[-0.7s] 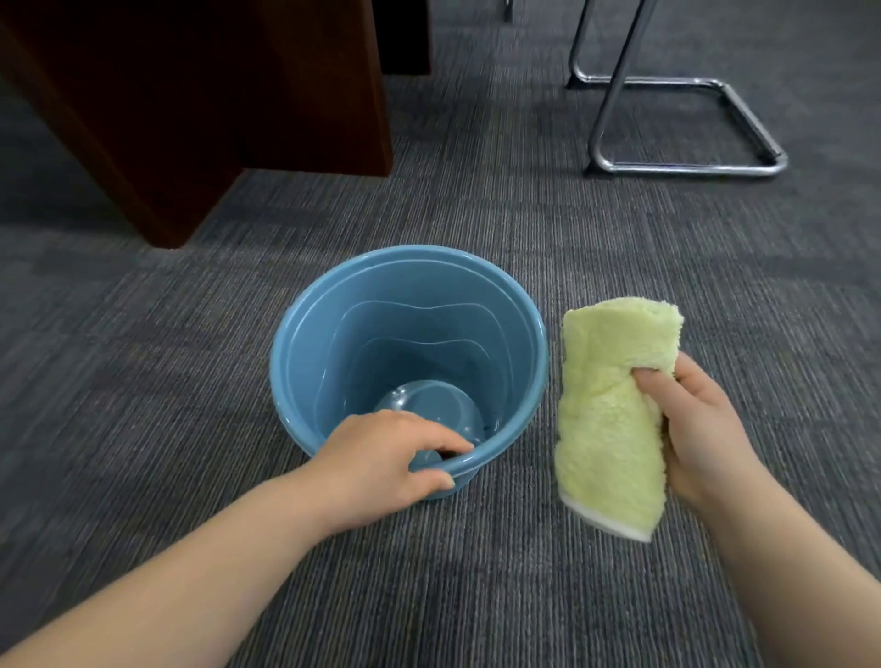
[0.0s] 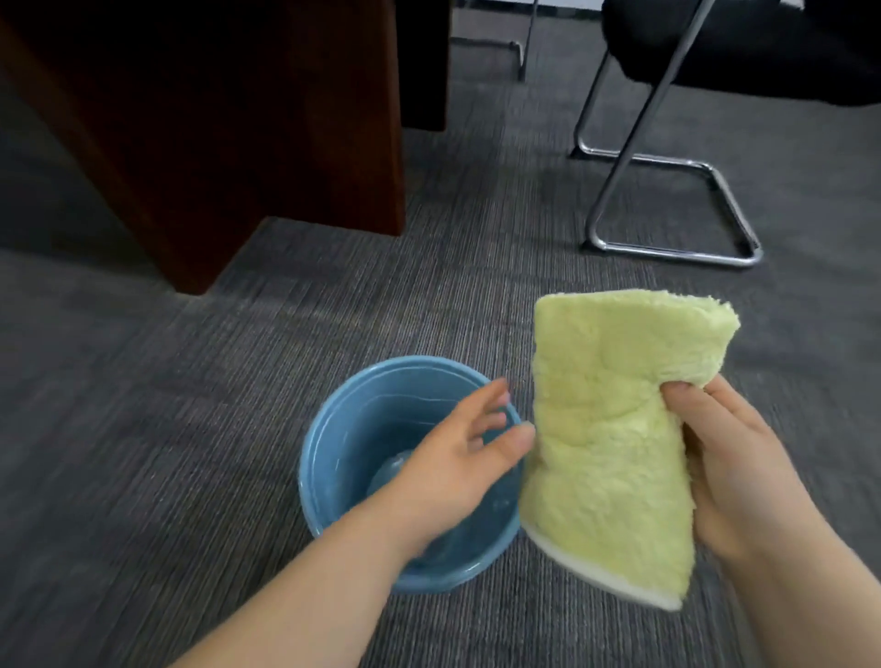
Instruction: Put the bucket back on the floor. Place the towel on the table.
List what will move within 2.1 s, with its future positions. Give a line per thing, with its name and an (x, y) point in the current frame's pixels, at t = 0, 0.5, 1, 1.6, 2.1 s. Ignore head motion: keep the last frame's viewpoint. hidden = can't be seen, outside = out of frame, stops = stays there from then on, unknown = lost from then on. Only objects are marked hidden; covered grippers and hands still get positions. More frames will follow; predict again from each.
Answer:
yellow-green towel: (617, 441) hidden hidden outside outside

